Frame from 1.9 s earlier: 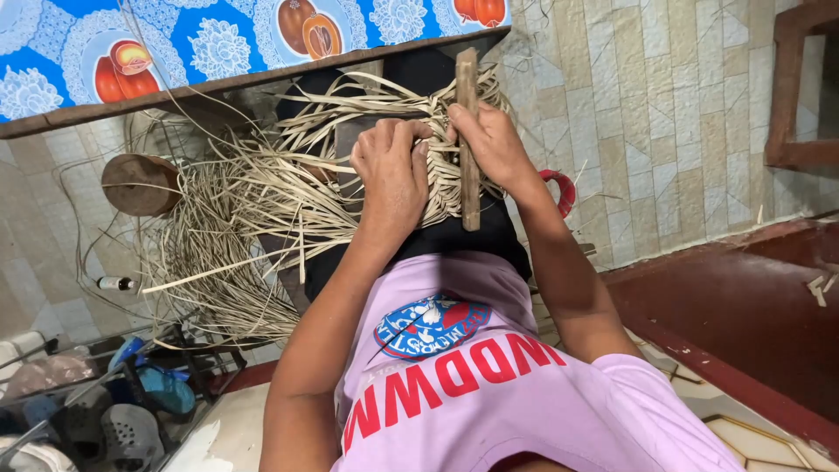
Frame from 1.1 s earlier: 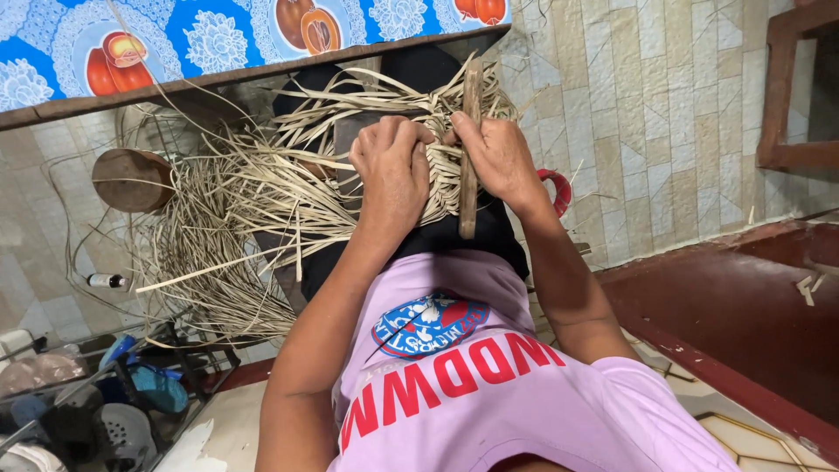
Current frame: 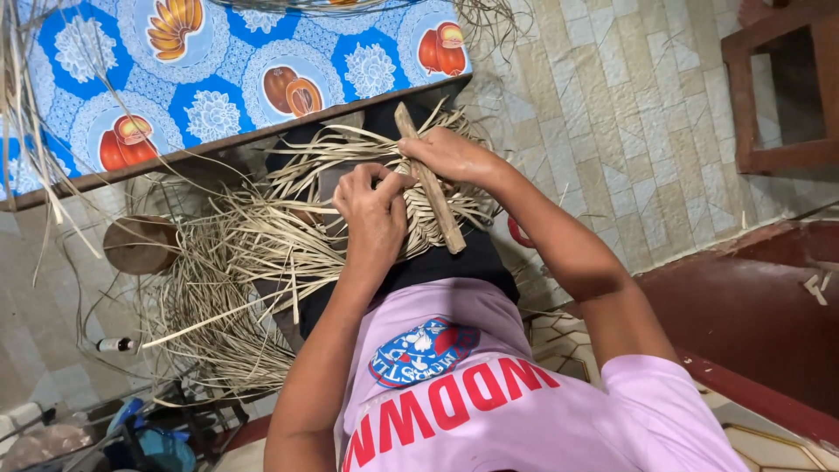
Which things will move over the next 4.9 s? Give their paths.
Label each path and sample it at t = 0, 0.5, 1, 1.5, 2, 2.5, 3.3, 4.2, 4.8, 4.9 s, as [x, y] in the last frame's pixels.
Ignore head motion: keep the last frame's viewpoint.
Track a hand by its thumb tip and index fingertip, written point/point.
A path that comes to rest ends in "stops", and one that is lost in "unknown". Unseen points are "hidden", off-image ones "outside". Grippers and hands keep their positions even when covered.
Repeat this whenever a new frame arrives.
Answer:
flat wooden stick: [430, 178] [422, 182] [455, 179] [572, 178] [655, 198] [440, 23] [339, 3] [339, 3] hidden hidden
woven palm-strip piece with loose ends: [417, 199] [423, 199] [424, 195] [423, 191] [406, 189] [393, 188] [376, 202] [388, 173] [404, 173] [404, 178]
left hand: [397, 200]/[412, 190] [403, 185]/[411, 165] [414, 181]/[402, 150] [415, 183]/[402, 151] [409, 181]/[392, 146] [317, 193]/[308, 170] [262, 230]/[268, 238] [263, 199]/[274, 232] [283, 199]/[276, 186] [308, 234]/[268, 196]
right hand: [400, 143]/[419, 172] [405, 146]/[417, 176] [430, 147]/[449, 176] [555, 156]/[570, 175] [648, 172]/[656, 199] [458, 7]/[436, 16] [398, 197]/[395, 192] [418, 173]/[414, 174] [424, 179]/[418, 165] [421, 174]/[421, 165]

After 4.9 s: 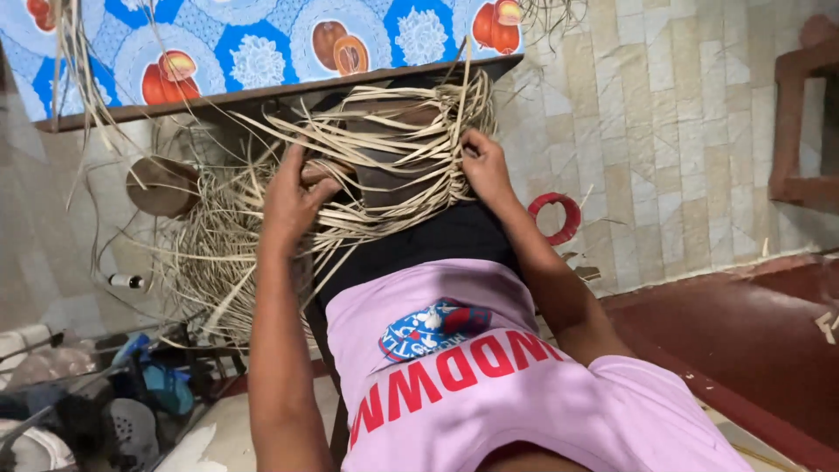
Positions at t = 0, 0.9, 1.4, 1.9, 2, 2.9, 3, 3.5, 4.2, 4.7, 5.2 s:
woven palm-strip piece with loose ends: [443, 151] [430, 153] [436, 151] [440, 139] [445, 137] [424, 168] [427, 166] [440, 167] [432, 165] stops
left hand: [342, 193]/[308, 149] [417, 141]/[382, 151] [393, 175]/[367, 185] [163, 221]/[144, 222] [185, 263]/[146, 243] [321, 165]/[326, 157] [323, 166]/[326, 156] [320, 182]/[321, 166] [322, 173]/[326, 163] [358, 163]/[322, 128] [425, 180]/[397, 174]
right hand: [457, 150]/[459, 142] [444, 158]/[445, 151] [450, 159]/[450, 148] [458, 149]/[460, 153] [457, 151]/[451, 146] [449, 170]/[447, 166] [451, 175]/[451, 172] [455, 176]/[455, 177] [455, 164]/[449, 160] [458, 165]/[451, 165] [459, 159]/[449, 153]

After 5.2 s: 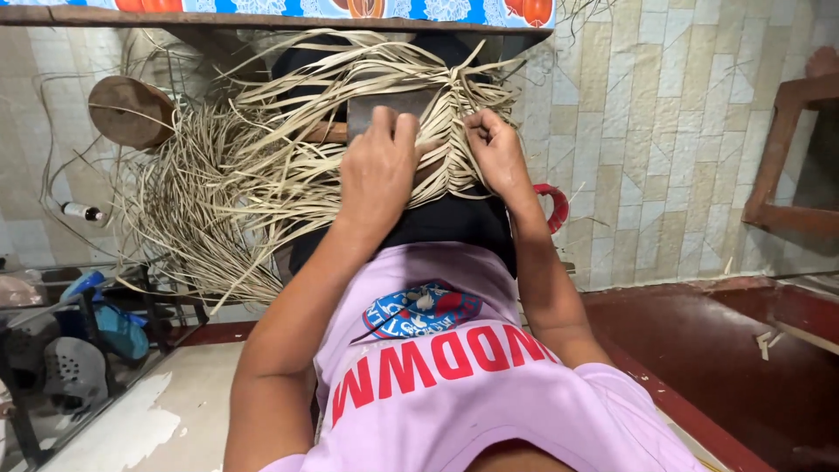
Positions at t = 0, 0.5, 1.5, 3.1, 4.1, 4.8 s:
left hand: [436, 149]/[407, 138] [257, 137]/[251, 133] [437, 172]/[423, 168] [432, 150]/[432, 156] [443, 144]/[434, 143] [434, 151]/[399, 121]
right hand: [470, 132]/[461, 124] [464, 133]/[457, 126] [454, 162]/[456, 157] [738, 41]/[672, 32] [433, 104]/[427, 103] [452, 132]/[448, 124]

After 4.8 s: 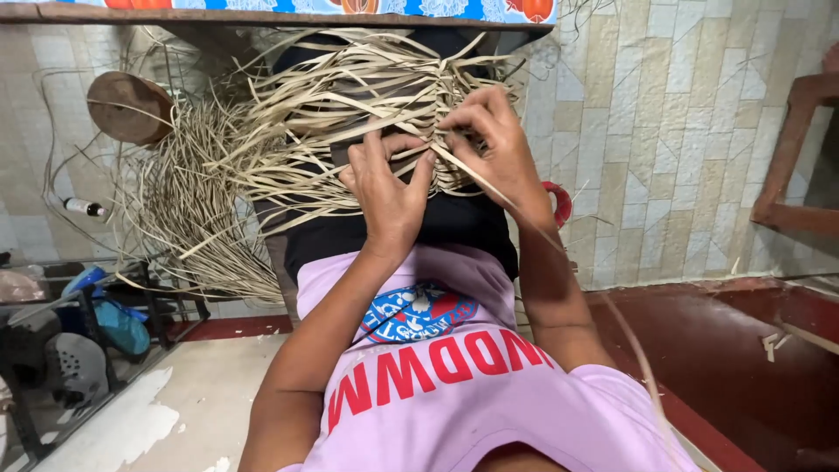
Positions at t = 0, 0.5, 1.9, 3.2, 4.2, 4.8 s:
left hand: [430, 153]/[394, 123] [434, 165]/[426, 160] stops
right hand: [448, 134]/[443, 126] [430, 136]/[423, 115] [451, 114]/[452, 98] [457, 165]/[467, 143] [834, 92]/[838, 51] [409, 101]/[409, 59]

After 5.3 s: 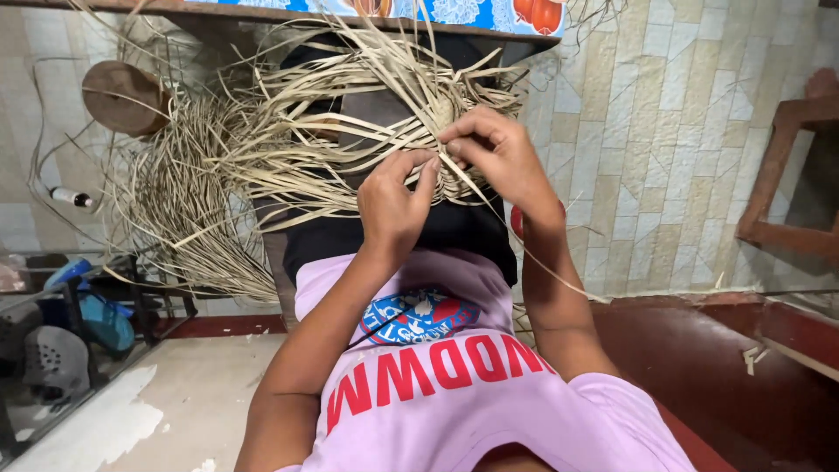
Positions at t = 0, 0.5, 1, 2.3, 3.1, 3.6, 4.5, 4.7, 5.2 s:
left hand: [436, 161]/[435, 159] [426, 165]/[420, 142] [439, 155]/[441, 155] [439, 157]/[426, 152] [317, 59]/[346, 46] [226, 5]/[187, 20] [429, 143]/[424, 155] [428, 149]/[428, 158] [441, 137]/[431, 138]
right hand: [449, 144]/[442, 136] [433, 140]/[434, 128] [442, 126]/[439, 131] [441, 147]/[438, 143] [429, 159]/[430, 148] [430, 156]/[427, 148] [431, 152]/[437, 143] [425, 162]/[437, 158] [380, 263]/[394, 275]

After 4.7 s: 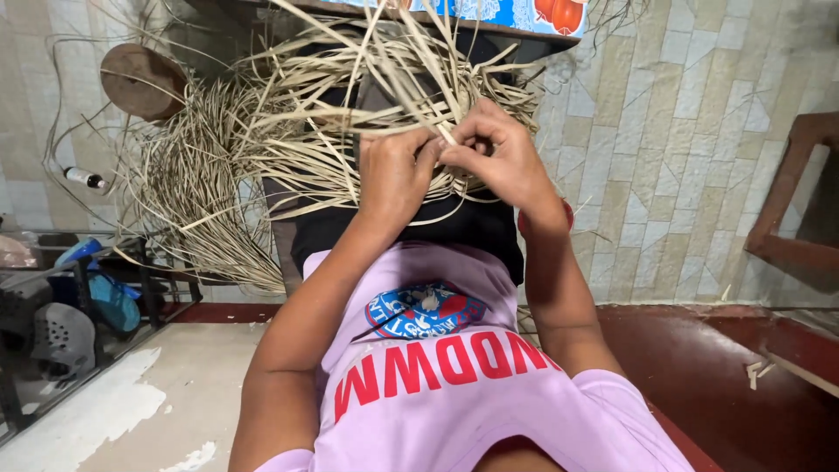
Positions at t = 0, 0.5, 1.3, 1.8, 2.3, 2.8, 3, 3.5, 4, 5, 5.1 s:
left hand: [441, 142]/[441, 151] [456, 130]/[445, 131] [433, 293]/[427, 289] [456, 146]/[438, 151] [446, 143]/[446, 142] [439, 145]/[448, 139] [447, 143]/[449, 141] [450, 140]/[447, 138] [454, 138]/[446, 141] [450, 159]/[419, 125] [446, 151]/[435, 124]
right hand: [438, 154]/[451, 151] [390, 251]/[403, 265] [471, 157]/[460, 151] [460, 169]/[462, 163] [446, 140]/[449, 123] [461, 160]/[458, 154] [473, 155]/[461, 162] [437, 116]/[459, 116] [457, 195]/[470, 179] [456, 133]/[448, 125] [458, 133]/[450, 125]

